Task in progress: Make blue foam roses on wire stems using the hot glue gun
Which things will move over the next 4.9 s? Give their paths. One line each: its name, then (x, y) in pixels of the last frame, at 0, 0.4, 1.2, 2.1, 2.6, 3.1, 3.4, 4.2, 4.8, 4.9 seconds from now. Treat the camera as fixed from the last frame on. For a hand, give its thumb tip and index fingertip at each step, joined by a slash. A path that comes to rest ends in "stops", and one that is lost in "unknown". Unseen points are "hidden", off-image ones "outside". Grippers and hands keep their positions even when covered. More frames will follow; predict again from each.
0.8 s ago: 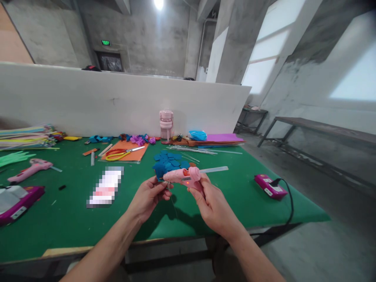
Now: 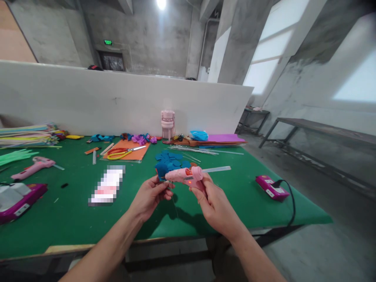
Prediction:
pink hot glue gun: (187, 175) (188, 176) (186, 174) (194, 171) (209, 172) (212, 176) (209, 178) (216, 182) stops
blue foam rose on wire stem: (161, 171) (161, 171) (161, 170) (160, 171) (163, 171) (165, 172) (165, 171) (179, 174) (181, 169) (180, 169)
left hand: (170, 183)/(171, 182) (170, 184)/(170, 182) (170, 183)/(170, 182) (170, 183)/(170, 180) (171, 183)/(171, 179) (175, 186)/(174, 181) (175, 185)/(175, 180) (187, 193)/(181, 177) (184, 192)/(184, 190) (176, 184)/(176, 184)
right hand: (195, 189)/(189, 172) (195, 188)/(190, 171) (193, 189)/(188, 171) (201, 182)/(196, 173) (212, 185)/(211, 182) (219, 186)/(217, 189) (210, 179)/(209, 178) (179, 188)/(181, 187) (184, 181)/(182, 183) (182, 182)/(180, 184)

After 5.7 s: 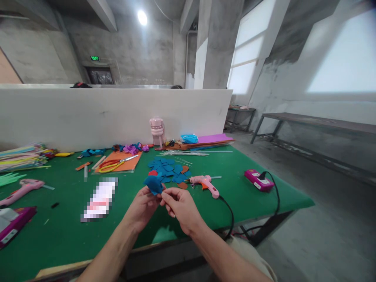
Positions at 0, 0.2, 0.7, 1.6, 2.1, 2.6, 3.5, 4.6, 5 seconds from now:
blue foam rose on wire stem: (154, 184) (154, 184) (156, 182) (159, 179) (158, 179) (159, 178) (170, 173) (165, 176) (168, 175)
left hand: (163, 193)/(162, 187) (162, 197)/(163, 188) (163, 200)/(164, 188) (162, 188)/(162, 190) (162, 188)/(160, 190) (163, 190)/(164, 184) (170, 194)/(170, 198) (168, 193)/(167, 196) (169, 194)/(169, 193)
right hand: (161, 193)/(159, 197) (160, 195)/(158, 199) (163, 193)/(162, 198) (164, 191)/(164, 195) (163, 190)/(163, 195) (166, 190)/(164, 191) (168, 187)/(169, 184) (176, 180)/(166, 185) (167, 190)/(167, 193)

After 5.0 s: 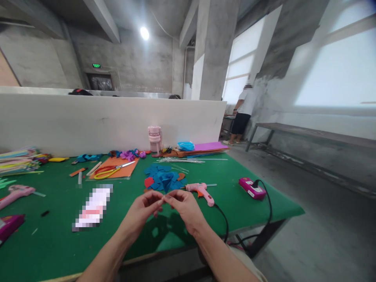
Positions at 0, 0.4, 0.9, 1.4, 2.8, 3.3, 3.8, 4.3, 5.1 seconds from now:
blue foam rose on wire stem: (165, 183) (156, 191) (158, 192) (162, 190) (166, 195) (167, 195) (169, 195) (167, 194) (165, 189)
left hand: (165, 202)/(166, 200) (161, 205)/(164, 198) (152, 199)/(155, 206) (156, 197)/(160, 194) (158, 200)/(163, 195) (159, 200)/(164, 196) (161, 201)/(166, 197) (161, 200)/(164, 203) (161, 199)/(163, 206)
right hand: (163, 197)/(163, 200) (157, 207)/(155, 209) (177, 185)/(171, 190) (171, 189)/(168, 186) (173, 190)/(167, 193) (174, 189)/(170, 196) (173, 189)/(170, 192) (174, 191)/(173, 195) (172, 192)/(168, 202)

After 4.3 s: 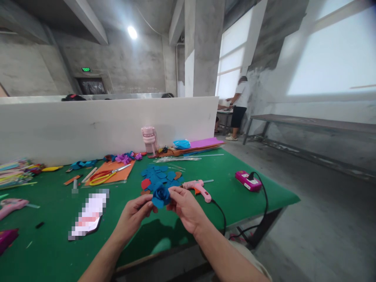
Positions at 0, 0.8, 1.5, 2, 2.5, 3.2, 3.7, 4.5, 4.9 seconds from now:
blue foam rose on wire stem: (161, 196) (158, 191) (156, 185) (159, 188) (159, 187) (162, 190) (162, 191) stops
right hand: (166, 192)/(167, 196) (165, 193)/(161, 204) (170, 192)/(167, 190) (168, 194)/(164, 193) (168, 193)/(167, 191) (172, 193)/(167, 192) (170, 197)/(168, 189) (169, 197)/(167, 194) (169, 195)/(167, 195)

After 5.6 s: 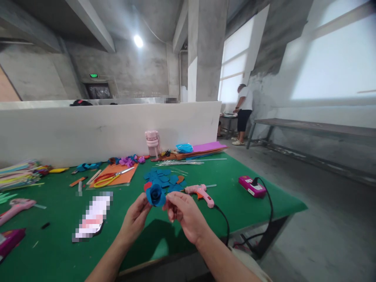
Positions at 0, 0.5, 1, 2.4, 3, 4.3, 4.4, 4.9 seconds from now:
blue foam rose on wire stem: (156, 195) (161, 197) hidden (161, 219) (154, 210) (161, 192) (161, 192) (162, 215)
right hand: (168, 195)/(166, 205) (170, 195)/(173, 202) (171, 192)/(164, 202) (168, 198)/(164, 215) (173, 192)/(163, 198) (166, 200)/(164, 203) (166, 200)/(164, 203) (174, 192)/(168, 200)

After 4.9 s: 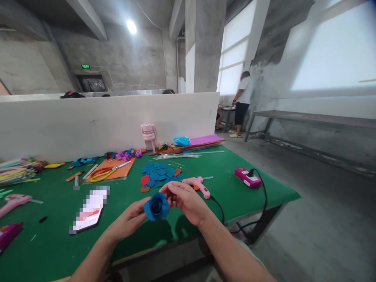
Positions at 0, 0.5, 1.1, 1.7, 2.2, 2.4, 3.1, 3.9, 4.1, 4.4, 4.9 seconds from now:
blue foam rose on wire stem: (156, 207) (162, 213) (167, 224) (167, 234) (165, 237) (164, 238) (159, 236) (163, 236) (163, 238) (161, 233) (147, 198)
left hand: (154, 213)/(161, 216) (154, 215)/(159, 217) (155, 219)/(155, 227) (154, 227)/(156, 238) (153, 232)/(153, 239) (154, 233)/(153, 241) (153, 218)/(160, 224) (155, 221)/(162, 227) (156, 220)/(160, 231) (154, 219)/(161, 225) (149, 201)/(153, 207)
right hand: (168, 184)/(162, 193) (162, 196)/(163, 202) (167, 209)/(160, 211) (170, 223)/(158, 227) (166, 229)/(158, 231) (167, 229)/(162, 232) (165, 213)/(161, 217) (161, 223)/(165, 223) (161, 222)/(162, 226) (164, 220)/(163, 220) (169, 188)/(167, 189)

